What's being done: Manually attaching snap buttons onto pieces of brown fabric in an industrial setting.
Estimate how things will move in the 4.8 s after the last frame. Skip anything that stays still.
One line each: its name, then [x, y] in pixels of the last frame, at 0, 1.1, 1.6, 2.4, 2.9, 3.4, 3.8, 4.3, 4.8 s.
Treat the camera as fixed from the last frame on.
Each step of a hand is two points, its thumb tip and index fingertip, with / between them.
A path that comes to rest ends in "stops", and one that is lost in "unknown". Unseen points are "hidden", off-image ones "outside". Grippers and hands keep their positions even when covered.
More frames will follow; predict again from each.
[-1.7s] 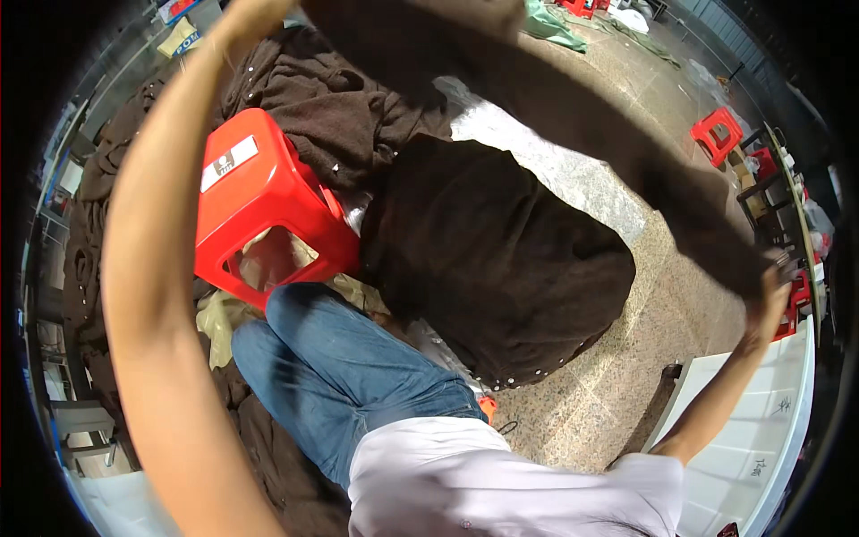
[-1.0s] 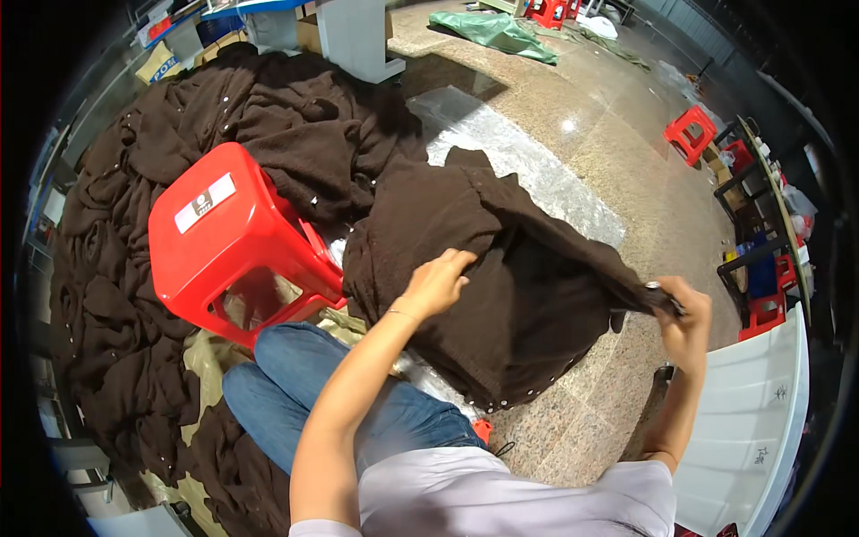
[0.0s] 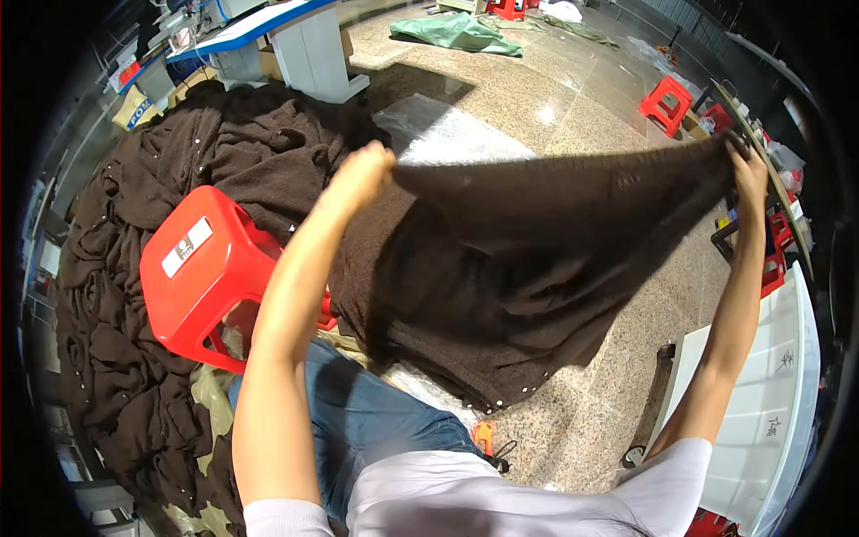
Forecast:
brown knit garment with buttons: [517, 248] [383, 272] stops
brown knit garment with buttons: hidden hidden [237, 534] [237, 534] [222, 520] hidden [163, 490] [93, 389] [202, 432]
small metal thread snips: [738, 144] hidden [319, 349] [331, 424] [295, 417] [183, 469] [158, 336] [242, 367] [311, 384]
left hand: [382, 174]/[385, 168] [333, 351]/[334, 317] outside/[301, 536] [266, 512]/[256, 524] [223, 493]/[219, 491] [146, 501]/[149, 497] [236, 451]/[219, 447] unknown
right hand: [741, 145]/[737, 135] [528, 425]/[537, 411] [310, 355]/[315, 356] [325, 428]/[330, 431] [291, 429]/[296, 429] [191, 488]/[169, 479] [154, 346]/[144, 345] [172, 142]/[177, 124] [316, 365]/[296, 375]

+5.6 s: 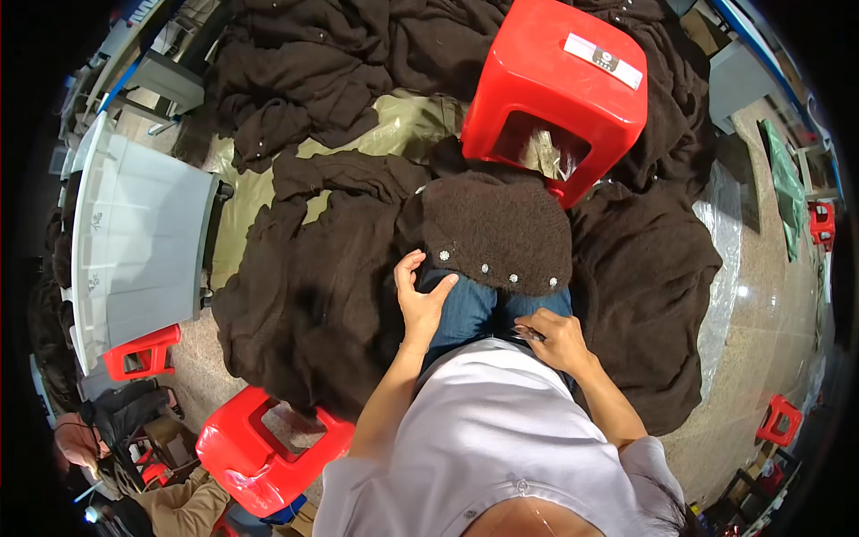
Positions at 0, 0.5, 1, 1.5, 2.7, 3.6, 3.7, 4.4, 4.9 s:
small metal thread snips: [529, 333] [488, 288] [456, 266] [450, 270] [552, 266] [532, 277] [532, 277] [497, 283] [517, 282]
left hand: [450, 274]/[428, 259] [441, 267]/[435, 264] [432, 270]/[433, 265] [433, 272]/[434, 266] [416, 274]/[412, 270] [484, 280]/[470, 279] [482, 279]/[470, 278] [459, 292]/[459, 292] [446, 284]/[443, 282]
right hand: [524, 330]/[522, 324] [477, 294]/[477, 277] [467, 257]/[456, 285] [452, 267]/[456, 292] [565, 254]/[540, 275] [523, 271]/[515, 290] [523, 271]/[515, 289] [505, 275]/[491, 302] [528, 270]/[507, 296]

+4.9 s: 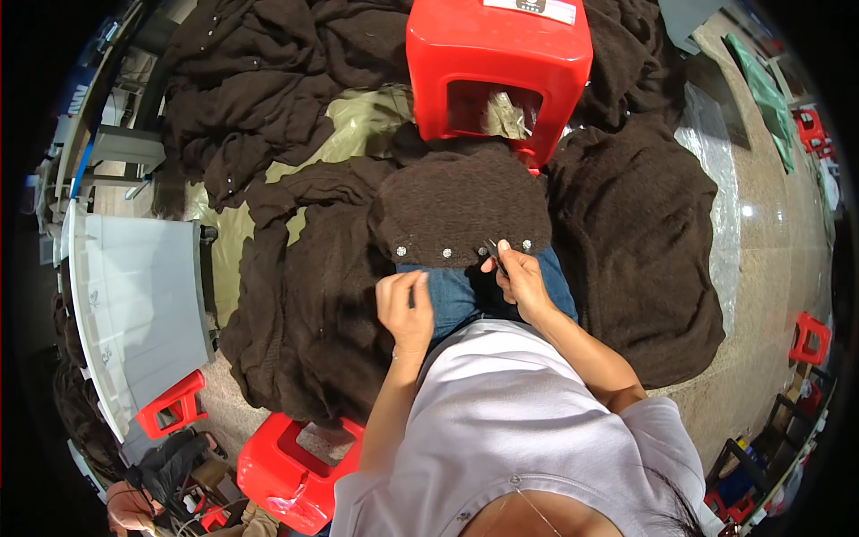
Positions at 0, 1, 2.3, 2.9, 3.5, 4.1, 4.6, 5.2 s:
small metal thread snips: [495, 255] [474, 267] [522, 262] [521, 262] [515, 263] [490, 270] stops
left hand: [421, 275]/[417, 274] [428, 268]/[429, 269] [485, 267]/[479, 267] [473, 263]/[470, 255] [471, 261]/[469, 253] [474, 266]/[476, 263] stops
right hand: [503, 241]/[488, 273] [481, 255]/[474, 286] [535, 249]/[513, 274] [534, 248]/[513, 276] [527, 250]/[507, 279] [502, 262]/[494, 291] [493, 265]/[490, 298] [491, 266]/[489, 300]

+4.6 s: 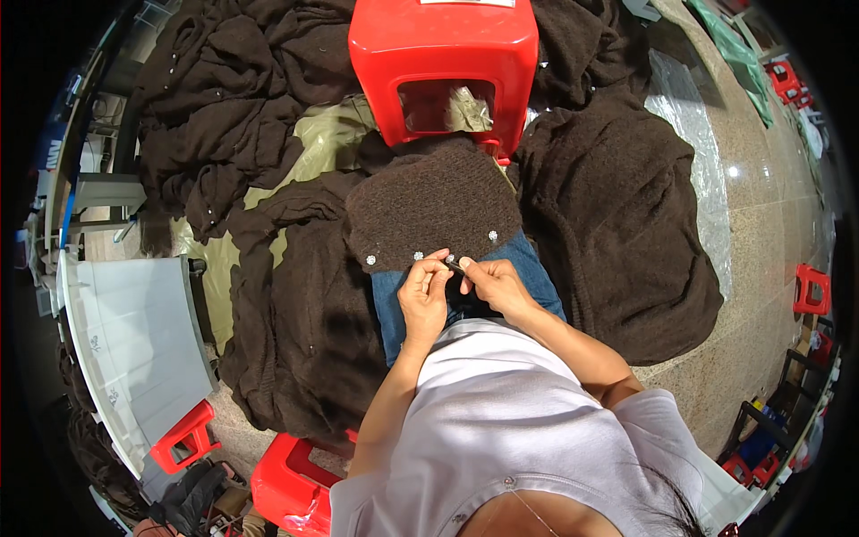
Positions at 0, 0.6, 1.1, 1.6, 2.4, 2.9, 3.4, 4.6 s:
small metal thread snips: [456, 267] [455, 269] [456, 267] [532, 253] [496, 249] [488, 248] [498, 251] [438, 249]
left hand: [444, 269]/[447, 266] [439, 267]/[441, 265] [443, 269]/[443, 267] [462, 255]/[458, 253] [471, 237]/[472, 236] [473, 243]/[474, 243] [479, 274]/[478, 277] [407, 252]/[392, 252]
right hand: [463, 261]/[466, 295] [462, 263]/[465, 297] [461, 257]/[465, 293] [542, 239]/[522, 271] [507, 237]/[496, 272] [494, 242]/[490, 276] [505, 241]/[498, 272] [429, 253]/[423, 235]

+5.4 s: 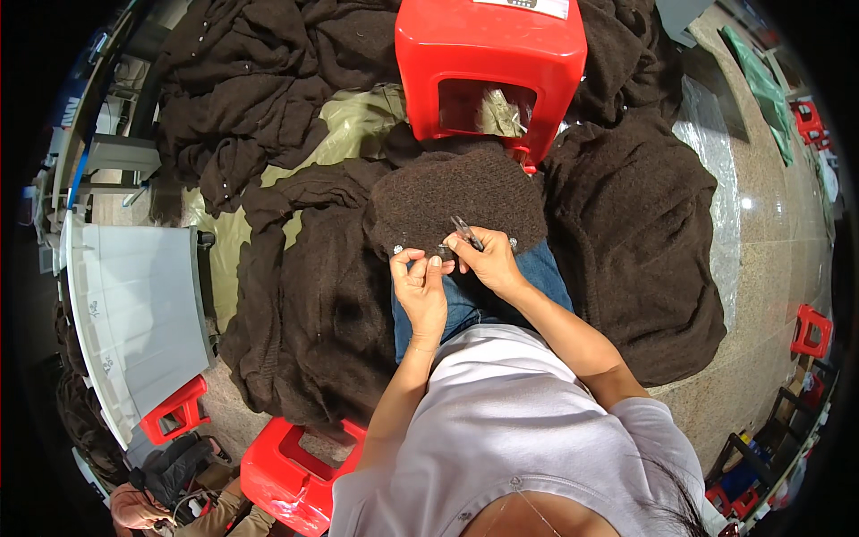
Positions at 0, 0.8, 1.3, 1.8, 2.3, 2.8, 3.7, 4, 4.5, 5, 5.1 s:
brown knit garment with buttons: [456, 201] [451, 202] [451, 201] [523, 190] [681, 189] [796, 220] [637, 208] stops
brown knit garment with buttons: hidden hidden hidden hidden hidden hidden [280, 313] [280, 313] [280, 313] [285, 240] [320, 289]
small metal thread snips: [466, 234] [485, 223] [404, 247] [814, 327] hidden [816, 297] [593, 251] [504, 211] [499, 237] [503, 225] [497, 224]
left hand: [436, 258]/[421, 252] [433, 258]/[419, 253] [393, 251]/[369, 229] [370, 212]/[372, 193] [565, 72]/[564, 81] unknown
right hand: [450, 239]/[449, 249] [467, 227]/[456, 239] [425, 252]/[411, 234] [782, 286]/[778, 254] unknown

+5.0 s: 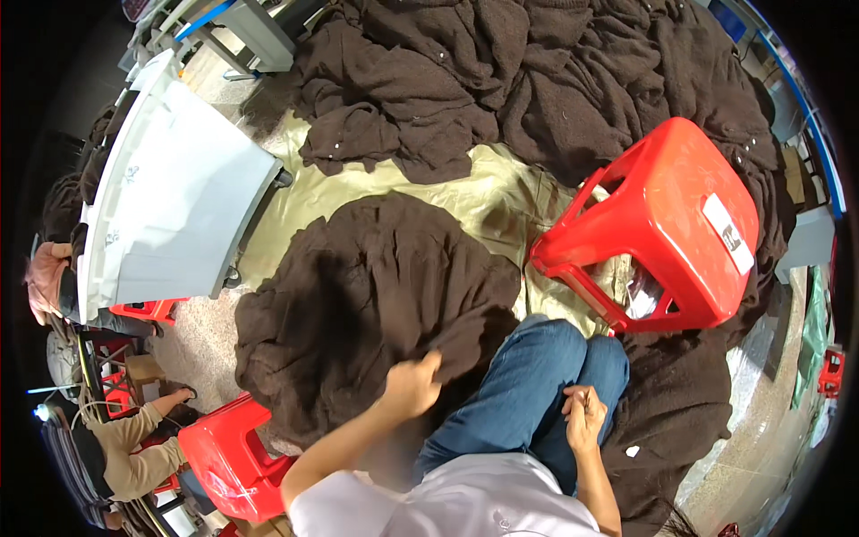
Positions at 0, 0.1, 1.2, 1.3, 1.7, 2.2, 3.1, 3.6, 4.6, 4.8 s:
brown knit garment with buttons: [403, 302] [399, 357] [407, 372] [446, 418] [514, 440] [572, 453] [546, 473] [596, 465] [623, 409] [571, 359]
small metal thread snips: [587, 403] [583, 399] [592, 399] [608, 396] [666, 386] [753, 379] [739, 375] [759, 439] [733, 378] [729, 370]
left hand: [433, 383]/[430, 370] [401, 473]/[397, 460] [449, 334]/[444, 321] [503, 410]/[517, 399] [501, 449]/[507, 431] [391, 386]/[392, 374] [506, 413]/[512, 399] [537, 415]/[533, 394] [489, 463]/[505, 448] [592, 501]/[615, 477]
right hand: [576, 393]/[567, 395] [575, 390]/[566, 391] [588, 387]/[574, 386] [601, 384]/[585, 377] [633, 386]/[640, 372] [746, 358]/[743, 348] [727, 367]/[733, 352] [745, 423]/[753, 415] [800, 372]/[801, 366] [715, 375]/[718, 378]

